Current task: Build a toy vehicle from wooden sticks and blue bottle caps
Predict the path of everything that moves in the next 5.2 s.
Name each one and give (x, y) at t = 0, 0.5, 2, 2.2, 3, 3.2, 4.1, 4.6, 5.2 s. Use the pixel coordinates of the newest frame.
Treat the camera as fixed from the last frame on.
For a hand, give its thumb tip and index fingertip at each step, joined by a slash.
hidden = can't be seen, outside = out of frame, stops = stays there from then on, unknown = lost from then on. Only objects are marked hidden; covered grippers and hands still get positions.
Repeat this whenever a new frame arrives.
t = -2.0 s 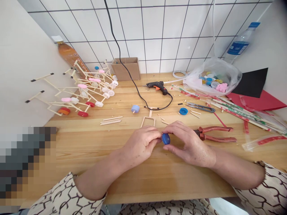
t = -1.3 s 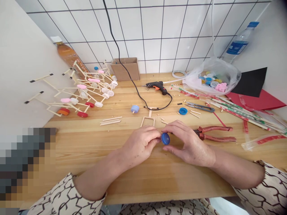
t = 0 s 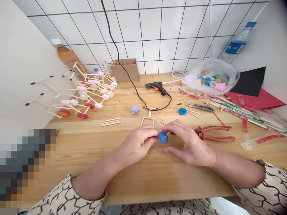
wooden axle stick: hidden (158, 135) hidden hidden (169, 134) stops
left hand: (158, 138)/(162, 142) (160, 138)/(165, 141) (163, 150)/(167, 130) (167, 158)/(165, 127) (165, 147)/(164, 130) (164, 147)/(165, 130) (163, 145)/(164, 130) stops
right hand: (164, 149)/(161, 132) (166, 142)/(161, 136) (168, 141)/(163, 142) (170, 137)/(164, 138) (171, 134)/(164, 136) stops

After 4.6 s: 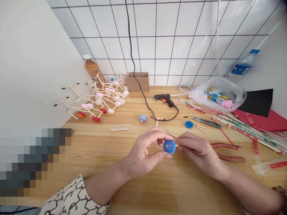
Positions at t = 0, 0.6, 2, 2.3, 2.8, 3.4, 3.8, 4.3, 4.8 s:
blue bottle cap: (169, 146) (169, 146) (167, 145) (167, 144) (167, 144) (166, 144) (165, 144) (163, 145) hidden
wooden axle stick: (177, 146) (177, 146) (175, 145) (175, 145) (175, 144) (174, 144) (174, 145) (172, 145) (171, 145)
left hand: (171, 156)/(174, 141) (172, 156)/(174, 140) (171, 153)/(173, 141) (171, 152)/(173, 140) (170, 154)/(173, 138) (169, 151)/(172, 139) (169, 151)/(172, 139) (170, 153)/(172, 136) (169, 160)/(171, 162)
right hand: (179, 146)/(172, 149) (179, 146)/(173, 149) (181, 146)/(172, 147) (181, 146)/(173, 148) (181, 146)/(174, 145) (182, 146)/(172, 146) (181, 146)/(173, 146) (181, 147)/(175, 148) (176, 154)/(174, 162)

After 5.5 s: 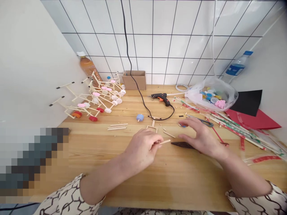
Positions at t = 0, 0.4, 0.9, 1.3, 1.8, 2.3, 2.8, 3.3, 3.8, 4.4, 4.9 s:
wooden axle stick: (165, 142) (164, 133) (165, 140) (168, 145) (168, 147) (168, 144) (168, 144) (169, 145) (168, 147) stops
blue bottle cap: (183, 125) (183, 123) (171, 140) (170, 142) (169, 143) (169, 138) (166, 140) stops
left hand: (159, 144)/(162, 147) (163, 136)/(163, 136) (162, 144)/(166, 147) (162, 146)/(167, 150) (163, 147)/(167, 151) (164, 145)/(167, 149) (163, 145)/(166, 150) (164, 147)/(167, 150) (163, 148)/(164, 155) (161, 148)/(164, 154) (164, 148)/(164, 157)
right hand: (180, 133)/(179, 124) (183, 125)/(182, 122) (172, 144)/(166, 138) (170, 153)/(166, 141) (169, 155)/(167, 144) (172, 149)/(165, 138) (172, 150)/(165, 140) (172, 150)/(165, 139) (167, 157)/(164, 144) (167, 151)/(165, 150) (170, 152)/(163, 141)

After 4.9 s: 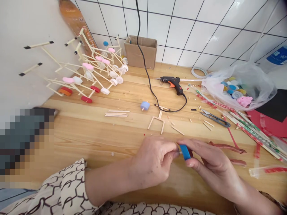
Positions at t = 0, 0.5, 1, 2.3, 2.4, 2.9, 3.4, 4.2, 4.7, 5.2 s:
blue bottle cap: (185, 152) (185, 154) (184, 155) (184, 160) (184, 160) (184, 160) (184, 159) (184, 128) (181, 120) (178, 120)
left hand: (175, 153)/(175, 163) (170, 157)/(173, 165) (169, 160)/(174, 164) (171, 164)/(177, 165) (173, 165)/(177, 165) (172, 166)/(176, 168) (173, 164)/(176, 166) (176, 127)/(174, 137) (170, 120)/(172, 126) (165, 123)/(166, 130)
right hand: (185, 163)/(176, 146) (186, 168)/(182, 162) (183, 168)/(183, 165) (184, 175)/(185, 170) (184, 174)/(185, 173) (183, 175)/(186, 174) (183, 172)/(186, 174) (181, 137)/(179, 134) (179, 128)/(179, 130) (176, 128)/(180, 133)

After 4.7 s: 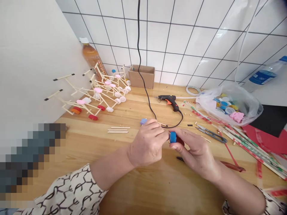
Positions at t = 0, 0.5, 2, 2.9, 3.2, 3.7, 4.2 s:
blue bottle cap: (173, 137) (171, 138) (171, 135) (171, 140) (170, 141) (172, 141) (173, 143)
left hand: (164, 137)/(166, 142) (160, 140)/(162, 146) (163, 135)/(168, 139) (162, 138)/(163, 146) (161, 139)/(163, 148) (161, 140)/(165, 147) (161, 140)/(163, 149)
right hand: (171, 146)/(172, 147) (168, 145)/(173, 149) (168, 143)/(167, 136) (169, 147)/(166, 138) (169, 148)/(167, 138) (168, 148)/(168, 137) (170, 148)/(164, 140)

